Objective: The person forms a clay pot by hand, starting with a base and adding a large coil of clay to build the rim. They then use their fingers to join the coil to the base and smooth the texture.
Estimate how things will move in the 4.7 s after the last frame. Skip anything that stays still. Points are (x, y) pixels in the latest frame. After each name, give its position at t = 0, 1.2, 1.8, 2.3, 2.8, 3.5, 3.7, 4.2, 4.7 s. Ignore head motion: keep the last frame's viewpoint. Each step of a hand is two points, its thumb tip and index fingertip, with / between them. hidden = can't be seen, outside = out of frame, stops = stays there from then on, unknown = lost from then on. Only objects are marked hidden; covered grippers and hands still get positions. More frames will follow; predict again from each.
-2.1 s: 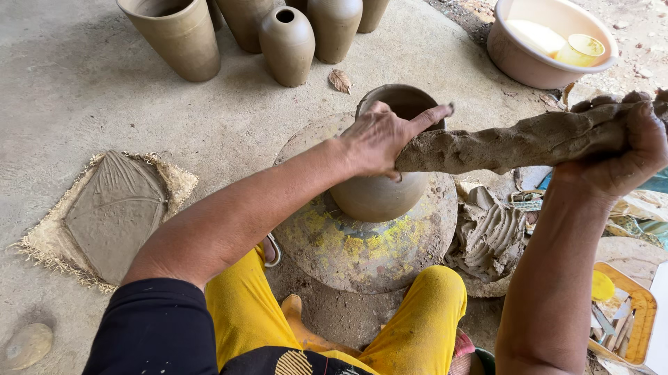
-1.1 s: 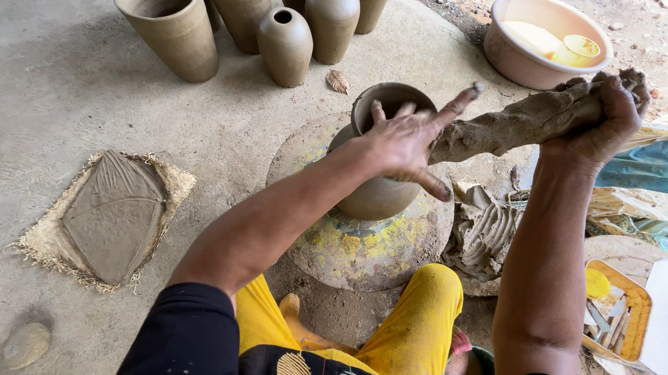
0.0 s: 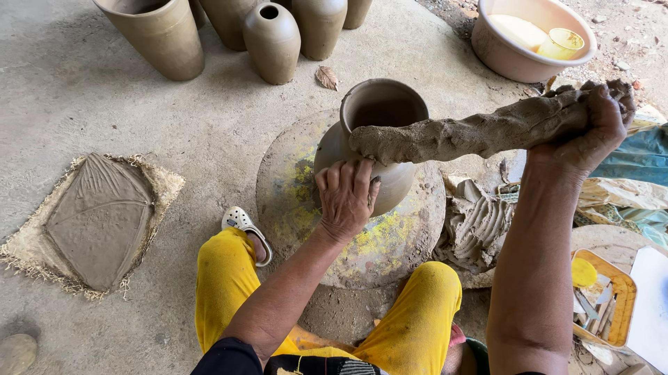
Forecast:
thick clay coil: (491, 131) (490, 144) (489, 143) (474, 123) (465, 126) (449, 122) (450, 122) (446, 108) (433, 172)
orange plastic stool: (320, 343) (320, 343) (320, 343) (320, 343) (320, 343) (320, 343) (320, 343) (320, 343) (320, 314)
left hand: (380, 181)/(368, 161) (380, 176)/(397, 75) (370, 173)/(435, 95) (382, 173)/(432, 84) (389, 173)/(436, 84) (412, 168)/(444, 71) (416, 171)/(448, 73) (400, 279)/(404, 249) (348, 291)/(346, 291)
right hand: (594, 100)/(616, 91) (591, 123)/(618, 121) (574, 119)/(607, 111) (554, 88)/(579, 83) (545, 89)/(551, 89) (534, 78)/(539, 74) (535, 77)/(538, 76) (549, 67)/(546, 69) (534, 124)/(537, 116)

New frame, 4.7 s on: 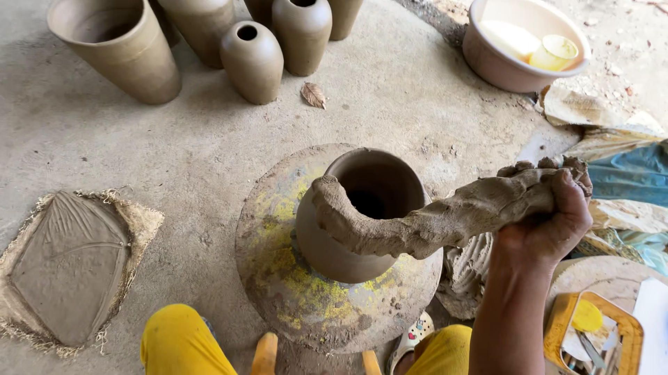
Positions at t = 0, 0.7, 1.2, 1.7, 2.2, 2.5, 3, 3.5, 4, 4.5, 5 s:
thick clay coil: (438, 224) (448, 168) (446, 189) (455, 205) (446, 204) (436, 206) stops
round wide-necked clay pot: (353, 229) (353, 229) (360, 210) (365, 238) (368, 246) (362, 214) (362, 227) (362, 238) stops
yellow-stained pottery wheel: (338, 248) (338, 248) (344, 242) (347, 276) (350, 288) (344, 265) (343, 274) stops
orange plastic stool: (315, 367) outside stops
left hand: (346, 333)/(343, 331) (328, 290)/(316, 264) (296, 266)/(276, 226) (385, 239)/(463, 144) (400, 219)/(405, 147) (360, 239)/(353, 216) (370, 245)/(359, 215) (376, 232)/(364, 219) (384, 240)/(380, 232) (345, 240)/(356, 237) (344, 246)/(351, 243)
right hand: (562, 178)/(565, 167) (610, 145)/(582, 139) (574, 192)/(612, 170) (558, 197)/(601, 174) (552, 194)/(583, 172) (548, 204)/(580, 190) (553, 209)/(588, 195) (554, 206)/(589, 191) (553, 207)/(590, 190) stops

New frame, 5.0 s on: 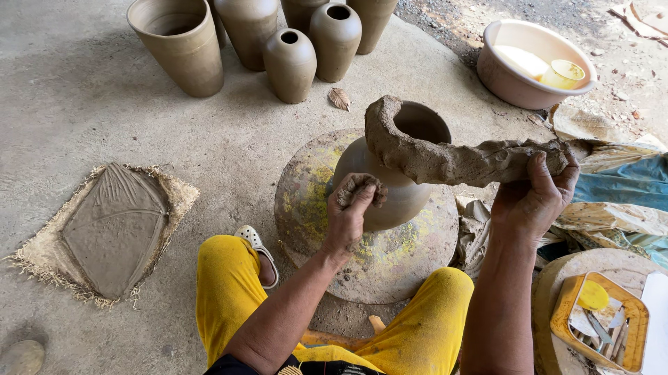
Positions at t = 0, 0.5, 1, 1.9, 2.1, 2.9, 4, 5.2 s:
thick clay coil: (446, 164) (445, 164) (446, 164) (446, 164) (446, 165) (442, 160) (452, 150) (425, 159)
left hand: (370, 188)/(375, 187) (366, 181)/(370, 185) (402, 199)/(382, 164) (410, 211)/(413, 205) (385, 186)/(378, 179) (398, 189)/(451, 111) (426, 170)/(470, 96) (321, 133)/(295, 113)
right hand: (536, 154)/(564, 142) (537, 154)/(564, 143) (538, 155)/(565, 145) (539, 158)/(568, 143) (539, 158)/(567, 145) (526, 138)/(545, 127) (518, 109)/(539, 96) (512, 145)/(533, 132)

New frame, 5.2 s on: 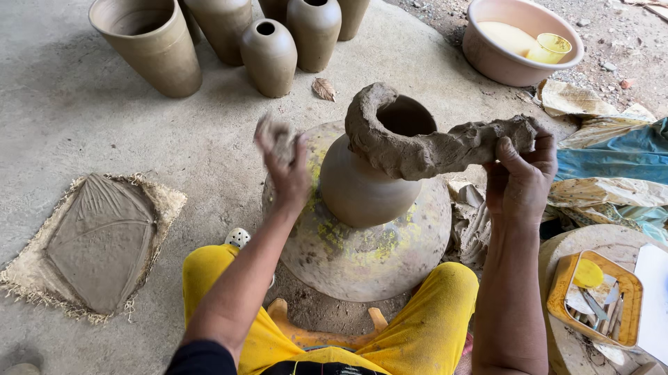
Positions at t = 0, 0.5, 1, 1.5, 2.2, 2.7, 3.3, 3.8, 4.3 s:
thick clay coil: (412, 157) (416, 160) (415, 161) (420, 160) (424, 146) (421, 143) (424, 144) (396, 122) (395, 119)
left hand: (301, 138)/(272, 118) (383, 189)/(453, 108) (390, 185)/(455, 109) (401, 175)/(457, 105) (408, 197)/(452, 90) (413, 194)/(449, 81) (405, 192)/(443, 94) (401, 172)/(439, 97) (407, 173)/(441, 94)
right hand: (503, 138)/(524, 122) (487, 140)/(509, 128) (481, 139)/(499, 131) (476, 141)/(486, 130) (415, 192)/(437, 185) (399, 213)/(424, 207) (453, 155)/(471, 140) (483, 161)/(487, 138) (390, 218)/(414, 207)

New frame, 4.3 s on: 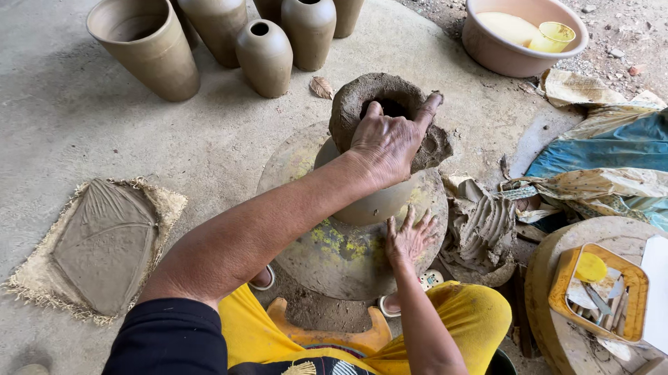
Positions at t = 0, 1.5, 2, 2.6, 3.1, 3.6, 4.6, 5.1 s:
left hand: (402, 172)/(433, 91) (401, 203)/(442, 98) (408, 207)/(442, 96) (419, 207)/(444, 82) (403, 189)/(427, 89) (402, 180)/(425, 96) (403, 193)/(436, 99) (409, 194)/(426, 93)
right hand: (391, 218)/(415, 206) (405, 220)/(424, 210) (400, 229)/(421, 222) (413, 221)/(435, 215) (402, 233)/(425, 229) (418, 213)/(443, 205) (403, 225)/(429, 218) (398, 232)/(426, 225)

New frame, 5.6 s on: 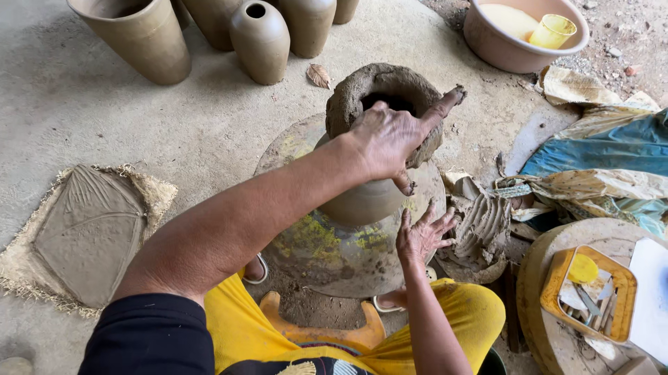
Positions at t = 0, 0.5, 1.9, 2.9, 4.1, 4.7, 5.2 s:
left hand: (412, 197)/(453, 85) (409, 194)/(443, 79) (411, 199)/(452, 83) (399, 181)/(441, 91) (414, 196)/(455, 88) (405, 194)/(442, 95) (416, 209)/(467, 120)
right hand: (408, 213)/(438, 204) (402, 221)/(431, 214) (400, 224)/(427, 218) (414, 217)/(442, 213) (401, 222)/(431, 215) (410, 223)/(437, 216) (397, 234)/(424, 231)

